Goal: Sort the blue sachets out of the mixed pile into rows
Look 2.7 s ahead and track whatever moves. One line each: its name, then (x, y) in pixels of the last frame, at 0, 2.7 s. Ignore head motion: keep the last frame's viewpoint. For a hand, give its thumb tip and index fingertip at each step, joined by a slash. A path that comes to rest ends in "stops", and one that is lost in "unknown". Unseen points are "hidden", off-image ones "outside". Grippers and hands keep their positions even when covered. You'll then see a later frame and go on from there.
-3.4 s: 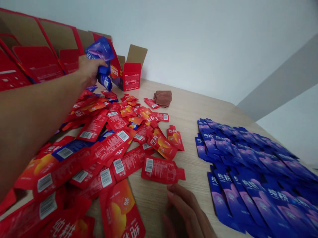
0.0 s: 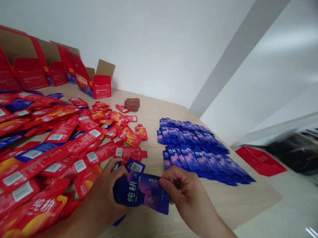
blue sachet: (144, 192) (188, 133)
left hand: (127, 195)/(129, 181) (122, 187)/(125, 184)
right hand: (158, 177)/(163, 190) (182, 133)/(190, 126)

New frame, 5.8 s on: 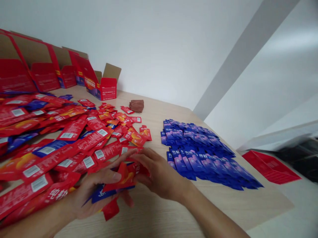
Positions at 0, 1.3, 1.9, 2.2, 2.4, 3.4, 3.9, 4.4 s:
blue sachet: (103, 192) (116, 166) (114, 208) (112, 215) (123, 210) (201, 158) hidden hidden
red and orange sachet: (122, 177) (110, 144) hidden hidden hidden hidden hidden hidden
left hand: (118, 176)/(135, 149) (114, 148)/(122, 144) (107, 146)/(113, 145) (110, 142)/(121, 145) (114, 145)/(126, 153) (134, 171)/(136, 175) (92, 164)/(98, 161) (65, 190)/(74, 161)
right hand: (131, 179)/(126, 160) (122, 173)/(124, 175) (122, 217)/(118, 196) (127, 228)/(126, 199) (132, 233)/(134, 197) (195, 153)/(202, 155) (141, 182)/(141, 174) (80, 153)/(78, 139)

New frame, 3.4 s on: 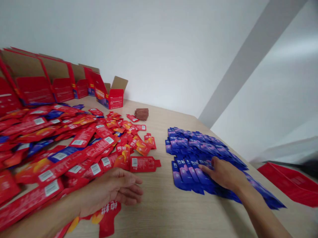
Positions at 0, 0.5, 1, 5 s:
left hand: (138, 180)/(140, 184) (100, 171)/(104, 168) (73, 196)/(82, 168) (111, 140)/(117, 146)
right hand: (202, 163)/(210, 166) (145, 192)/(145, 183) (88, 159)/(87, 146) (119, 141)/(124, 139)

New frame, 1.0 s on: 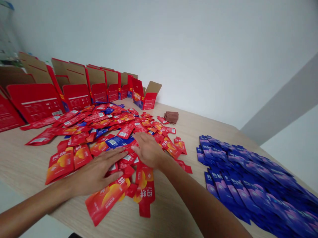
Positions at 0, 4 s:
left hand: (123, 173)/(127, 154) (153, 136)/(157, 142)
right hand: (133, 148)/(132, 137) (158, 139)/(161, 137)

